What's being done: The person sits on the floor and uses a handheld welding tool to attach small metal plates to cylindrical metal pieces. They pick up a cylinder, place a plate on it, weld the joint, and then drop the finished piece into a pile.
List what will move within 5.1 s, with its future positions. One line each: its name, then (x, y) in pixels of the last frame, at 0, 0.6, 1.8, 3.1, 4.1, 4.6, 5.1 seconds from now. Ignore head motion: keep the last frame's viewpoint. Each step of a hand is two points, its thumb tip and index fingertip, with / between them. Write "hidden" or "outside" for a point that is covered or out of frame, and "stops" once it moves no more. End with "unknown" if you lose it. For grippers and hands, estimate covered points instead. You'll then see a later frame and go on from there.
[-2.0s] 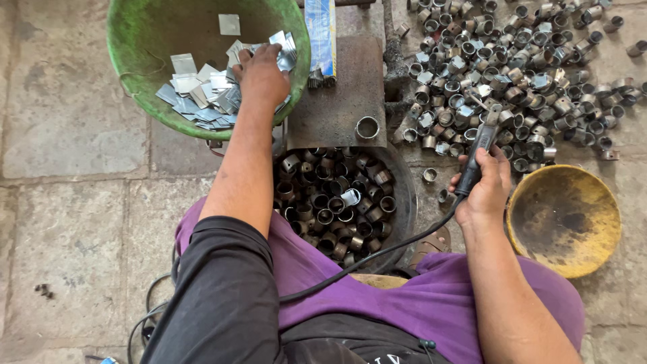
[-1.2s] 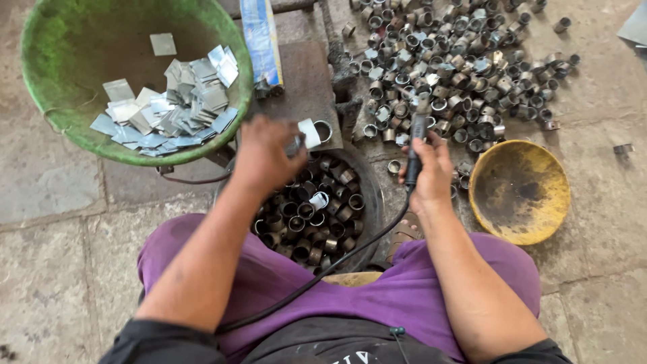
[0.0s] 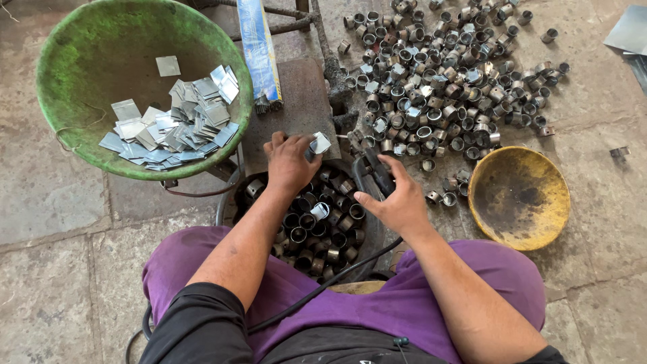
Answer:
black welding electrode holder: (374, 170) (363, 176) (364, 167) (342, 177) (404, 163) (427, 141) (515, 140)
short metal cylinder: (319, 146) (319, 146) hidden hidden (317, 142) (325, 183) hidden
small square metal plate: (319, 143) (319, 142) hidden hidden (320, 139) (326, 180) hidden
left hand: (319, 157)/(313, 137) (320, 157)/(315, 148) (320, 152)/(310, 133) (291, 132)/(284, 113) (316, 156)/(317, 119) (321, 195)/(335, 163) (354, 187)/(352, 168)
right hand: (356, 195)/(382, 159) (349, 202)/(369, 163) (350, 199)/(373, 163) (329, 204)/(352, 165) (413, 149)/(414, 141) (439, 140)/(430, 138) (535, 141)/(513, 127)

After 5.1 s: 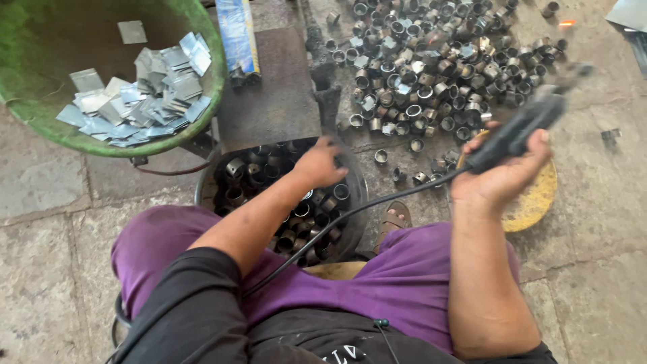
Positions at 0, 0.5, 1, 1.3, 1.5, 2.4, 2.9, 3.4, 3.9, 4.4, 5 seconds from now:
black welding electrode holder: (518, 131) (467, 125) (462, 129) (453, 131) (444, 134) (428, 134) (424, 134) (387, 140) (370, 146) (366, 152) (356, 147)
short metal cylinder: hidden hidden (350, 174) (314, 146) (300, 133) (300, 126) stops
small square metal plate: hidden hidden hidden hidden hidden hidden (188, 64) (295, 142) (296, 129) (298, 125) (302, 120)
left hand: (344, 173)/(343, 152) (333, 176)/(331, 167) (346, 185)/(347, 163) (307, 151)/(304, 138) (293, 130)/(287, 123) (206, 82)/(196, 54) (213, 66)/(205, 49) (298, 153)/(292, 125) (300, 140)/(290, 114) (302, 137)/(290, 108) (304, 134)/(298, 126)
right hand: (539, 135)/(516, 117) (486, 126)/(474, 116) (480, 130)/(461, 125) (469, 132)/(453, 130) (456, 134)/(447, 127) (438, 133)/(436, 126) (432, 133)/(430, 125) (385, 149)/(395, 136) (357, 165)/(386, 139) (348, 172)/(377, 137) (340, 177)/(369, 142)

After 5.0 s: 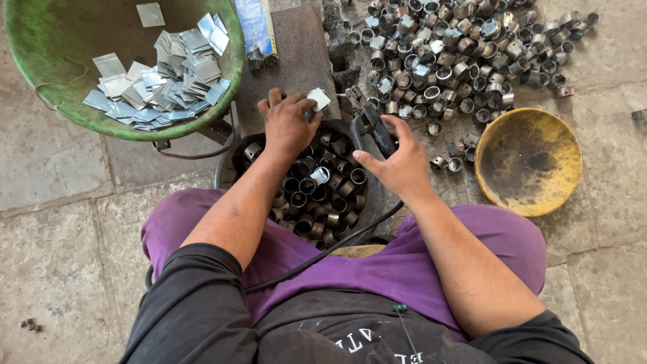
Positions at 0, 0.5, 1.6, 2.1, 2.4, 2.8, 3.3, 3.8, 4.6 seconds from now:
black welding electrode holder: (371, 125) (365, 130) (374, 127) (348, 131) (343, 129) (340, 131) (339, 132) (414, 100) (459, 98)
short metal cylinder: (317, 102) (317, 102) (317, 102) (317, 102) (317, 102) (317, 102) (317, 102) (317, 102) (341, 163)
small square metal plate: (318, 99) (320, 97) (317, 95) (318, 96) (318, 96) (318, 96) (318, 96) (318, 96) (341, 160)
left hand: (320, 115)/(314, 108) (321, 117)/(315, 107) (315, 110)/(310, 82) (288, 80)/(276, 53) (290, 81)/(278, 55) (289, 82)/(278, 56) (284, 83)/(275, 55) (313, 118)/(318, 72) (337, 177)/(357, 137)
right hand: (355, 154)/(384, 120) (349, 158)/(375, 122) (355, 144)/(385, 113) (334, 163)/(358, 124) (330, 162)/(354, 123) (327, 162)/(352, 123) (325, 163)/(344, 125) (416, 113)/(424, 103) (474, 100)/(461, 98)

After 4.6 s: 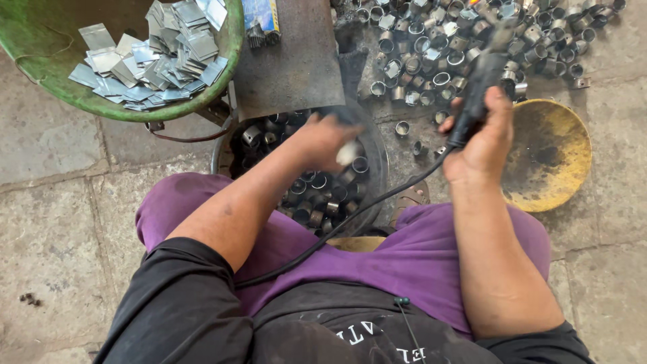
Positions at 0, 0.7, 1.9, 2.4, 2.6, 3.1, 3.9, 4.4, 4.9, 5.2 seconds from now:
black welding electrode holder: (480, 89) (510, 94) (509, 93) (499, 96) (497, 99) (487, 100) (475, 96) (463, 98) (444, 97) (432, 95)
short metal cylinder: hidden hidden (365, 121) (336, 87) (334, 90) stops
small square metal plate: hidden hidden hidden hidden hidden hidden hidden (290, 49) (330, 85) (330, 84)
left hand: (343, 168)/(365, 126) (304, 204)/(308, 189) (366, 143)/(358, 120) (341, 101)/(334, 69) (340, 105)/(333, 70) (212, 65)/(208, 44) (210, 55)/(191, 56) (285, 63)/(273, 45) (326, 103)/(320, 78) (328, 101)/(323, 73)
right hand: (498, 92)/(483, 89) (535, 95)/(508, 93) (530, 94)/(504, 96) (517, 95)/(500, 96) (517, 95)/(494, 99) (506, 97)/(488, 97) (491, 94)/(473, 96) (474, 99)/(469, 90) (450, 102)/(450, 91) (433, 107)/(440, 93)

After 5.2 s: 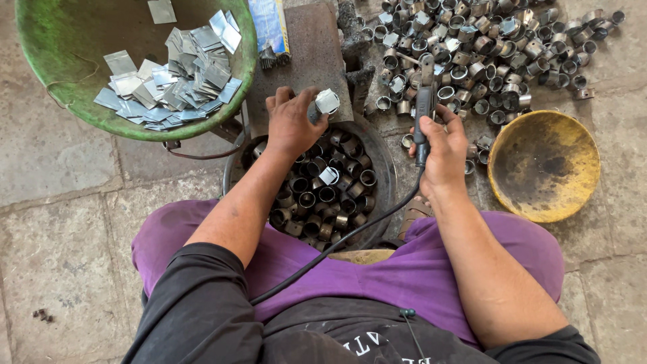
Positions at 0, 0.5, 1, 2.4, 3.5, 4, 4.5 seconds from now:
black welding electrode holder: (424, 109) (391, 123) (378, 136) (385, 123) (351, 139) (355, 123) (350, 134)
left hand: (325, 116)/(319, 90) (325, 115)/(321, 97) (326, 116)/(321, 112) (329, 127)/(322, 108) (278, 73)/(270, 47) stops
right hand: (425, 120)/(431, 107) (379, 146)/(400, 121) (362, 159)/(390, 126) (372, 144)/(394, 120) (335, 164)/(356, 124) (339, 155)/(366, 114) (338, 161)/(363, 122)

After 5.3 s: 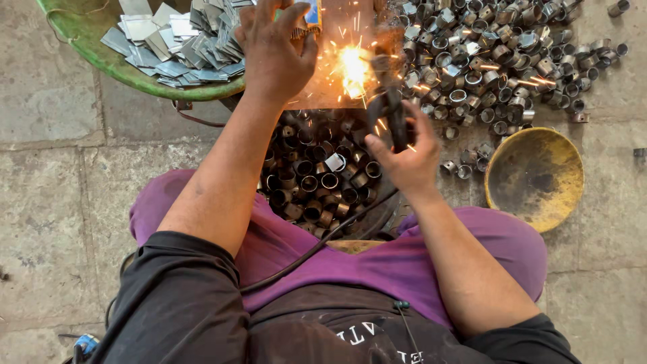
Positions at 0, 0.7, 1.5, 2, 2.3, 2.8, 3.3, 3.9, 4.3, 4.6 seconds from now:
black welding electrode holder: (388, 109) (427, 108) (364, 138) (364, 144) (361, 134) (469, 115) (474, 115) (530, 120) (551, 126) (543, 124)
short metal cylinder: (352, 91) (350, 92) (356, 93) (356, 93) (356, 93) (356, 93) (357, 95) (396, 146) hidden hidden
small square metal plate: (352, 87) (350, 89) (356, 90) (356, 90) (356, 90) (356, 90) (357, 92) (397, 144) hidden hidden
left hand: (307, 41)/(305, 11) (338, 111)/(362, 51) (285, 4)/outside (286, 8)/outside (285, 7)/outside (340, 98)/(368, 36) (346, 108)/(375, 58) (385, 159)/(415, 118) (328, 181)/(322, 166) (337, 168)/(329, 158)
right hand: (369, 139)/(402, 104) (423, 120)/(440, 105) (367, 163)/(365, 138) (367, 161)/(366, 136) (370, 157)/(370, 132) (478, 127)/(470, 111) (487, 128)/(477, 111) (556, 136)/(523, 123) (595, 139)/(545, 124) (581, 133)/(535, 125)

